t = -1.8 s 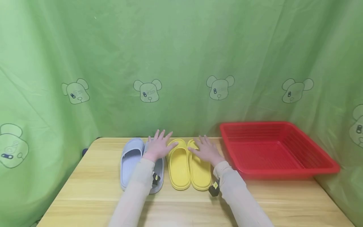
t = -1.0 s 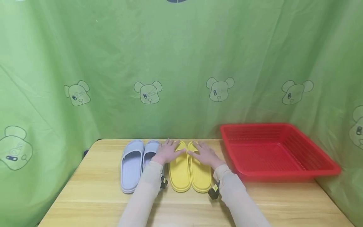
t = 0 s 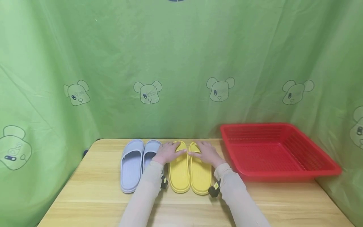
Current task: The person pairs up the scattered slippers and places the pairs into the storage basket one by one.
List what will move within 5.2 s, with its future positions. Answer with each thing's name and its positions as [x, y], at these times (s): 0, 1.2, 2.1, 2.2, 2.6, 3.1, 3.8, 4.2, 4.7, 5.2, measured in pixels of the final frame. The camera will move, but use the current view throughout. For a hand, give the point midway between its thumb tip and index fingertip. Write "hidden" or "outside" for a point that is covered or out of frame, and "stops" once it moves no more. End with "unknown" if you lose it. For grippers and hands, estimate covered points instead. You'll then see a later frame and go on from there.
yellow slipper: [179, 166] [178, 163] [177, 163] [177, 163] [176, 162] [174, 161] [171, 159] [171, 159] [171, 158] [168, 152]
yellow slipper: [200, 167] [201, 168] [202, 166] [202, 166] [202, 167] [204, 166] [205, 162] [206, 159] [209, 154] [209, 150]
right hand: [200, 145] [202, 146] [205, 147] [205, 147] [206, 147] [211, 147] [214, 145] [216, 143] [220, 139] [224, 135]

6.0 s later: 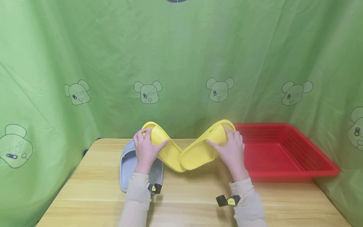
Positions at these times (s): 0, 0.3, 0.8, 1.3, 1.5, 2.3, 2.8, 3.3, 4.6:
yellow slipper: [166, 148] [165, 146] [167, 144] [169, 143] [169, 142] [169, 141] [168, 140] [167, 140] [163, 142]
yellow slipper: [208, 146] [207, 144] [208, 142] [208, 141] [208, 141] [206, 140] [204, 139] [201, 139] [188, 139]
right hand: [224, 134] [225, 133] [227, 132] [228, 132] [228, 132] [226, 132] [225, 133] [220, 134] [208, 138]

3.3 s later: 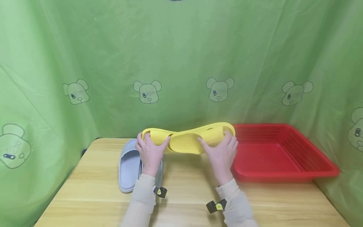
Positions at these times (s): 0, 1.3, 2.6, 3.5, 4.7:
yellow slipper: [167, 140] [162, 142] [157, 142] stops
yellow slipper: [201, 139] [188, 139] [182, 139] [181, 145] [182, 147]
left hand: [168, 135] [163, 135] [157, 135] stops
right hand: [219, 135] [208, 138] [208, 140] [201, 145] [200, 146]

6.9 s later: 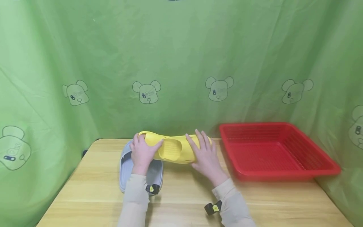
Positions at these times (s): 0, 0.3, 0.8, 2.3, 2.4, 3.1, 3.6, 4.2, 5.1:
yellow slipper: [163, 146] [164, 146] [165, 146] [172, 145] [172, 145] [173, 146] [175, 146] [177, 146] [179, 146]
yellow slipper: [182, 149] [183, 149] [184, 149] [192, 145] [192, 145] [192, 147] [193, 146] [192, 146] [195, 146]
left hand: [163, 138] [164, 138] [165, 137] [170, 143] [170, 144] [171, 146] [171, 145] [172, 147] [175, 146]
right hand: [198, 149] [198, 149] [200, 149] [208, 146] stops

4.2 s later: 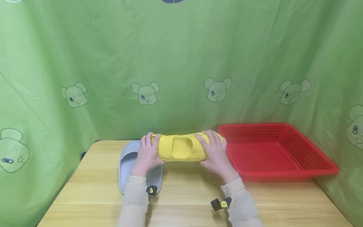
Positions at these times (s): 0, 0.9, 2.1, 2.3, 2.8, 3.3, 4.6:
yellow slipper: [176, 147] [178, 147] [184, 146] [186, 146] [191, 144] [197, 141] [207, 138]
yellow slipper: [191, 147] [194, 147] [199, 146] [201, 146] [207, 144] [213, 142] [225, 139]
left hand: [171, 148] [174, 147] [180, 146] [181, 144] [178, 139] [179, 138] [185, 140]
right hand: [207, 147] [209, 147] [214, 146] [216, 146] [221, 144] [228, 143] [239, 139]

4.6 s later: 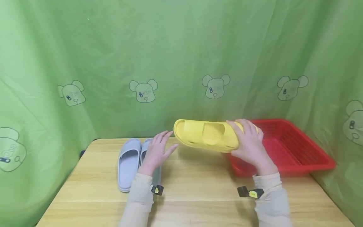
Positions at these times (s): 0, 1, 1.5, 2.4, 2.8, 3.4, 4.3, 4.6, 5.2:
yellow slipper: [206, 136] [221, 134] [229, 134] [246, 132] [254, 132] [259, 131] [258, 131] [255, 132] [252, 135]
yellow slipper: [223, 136] [238, 135] [246, 134] [265, 132] [273, 132] [278, 130] [275, 128] [270, 128] [264, 130]
left hand: [183, 137] [199, 144] [205, 147] [221, 159] [228, 161] unknown
right hand: [237, 136] [252, 135] [260, 134] [280, 132] [287, 132] [292, 130] [289, 126] [278, 129] [275, 129]

